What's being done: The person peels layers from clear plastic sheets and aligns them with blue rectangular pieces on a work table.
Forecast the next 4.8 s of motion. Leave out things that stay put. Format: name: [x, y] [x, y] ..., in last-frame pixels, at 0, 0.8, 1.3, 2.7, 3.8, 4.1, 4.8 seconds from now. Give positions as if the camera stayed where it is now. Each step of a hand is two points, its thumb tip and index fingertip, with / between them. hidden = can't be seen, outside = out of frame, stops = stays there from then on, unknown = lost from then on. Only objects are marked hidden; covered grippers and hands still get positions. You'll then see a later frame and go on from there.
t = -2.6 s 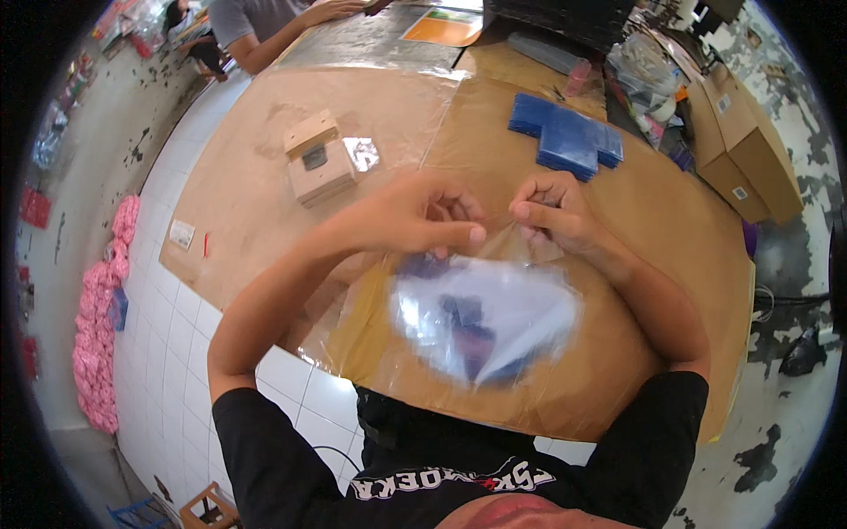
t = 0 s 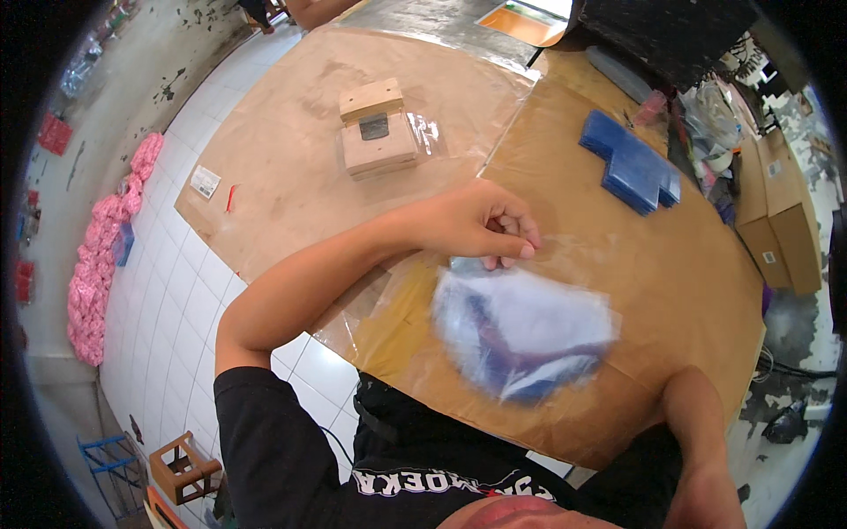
clear plastic sheet: [553, 254] [533, 253] [541, 247] [559, 237] [664, 223] [671, 222] [672, 207]
left hand: [526, 254]/[530, 248] [522, 225]/[527, 225] [525, 225]/[527, 226] [529, 231]/[527, 232] [533, 237]/[523, 246] [533, 237]/[526, 245] [528, 242]/[540, 239]

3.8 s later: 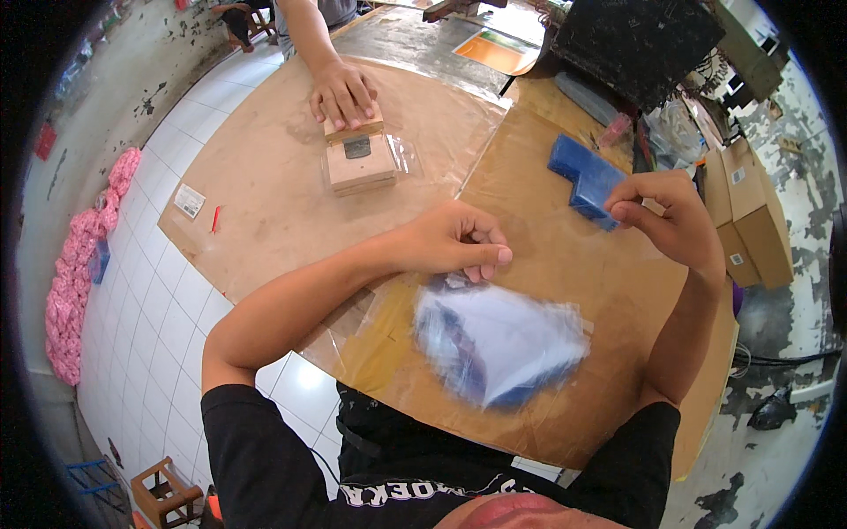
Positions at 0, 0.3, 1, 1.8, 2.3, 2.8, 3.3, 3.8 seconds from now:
clear plastic sheet: [627, 235] [634, 234] [634, 220] [566, 304] [549, 308] [549, 308] hidden hidden
left hand: [505, 256]/[496, 264] [505, 256]/[498, 263] [501, 260]/[511, 257] [500, 247]/[515, 235] [498, 248]/[512, 240] [499, 252]/[507, 251] stops
right hand: [614, 208]/[615, 207] [619, 203]/[621, 205] [626, 191]/[624, 188] [560, 282]/[550, 282] [601, 202]/[597, 188] [599, 201]/[597, 192] [596, 192]/[601, 189] [613, 162]/[615, 166]

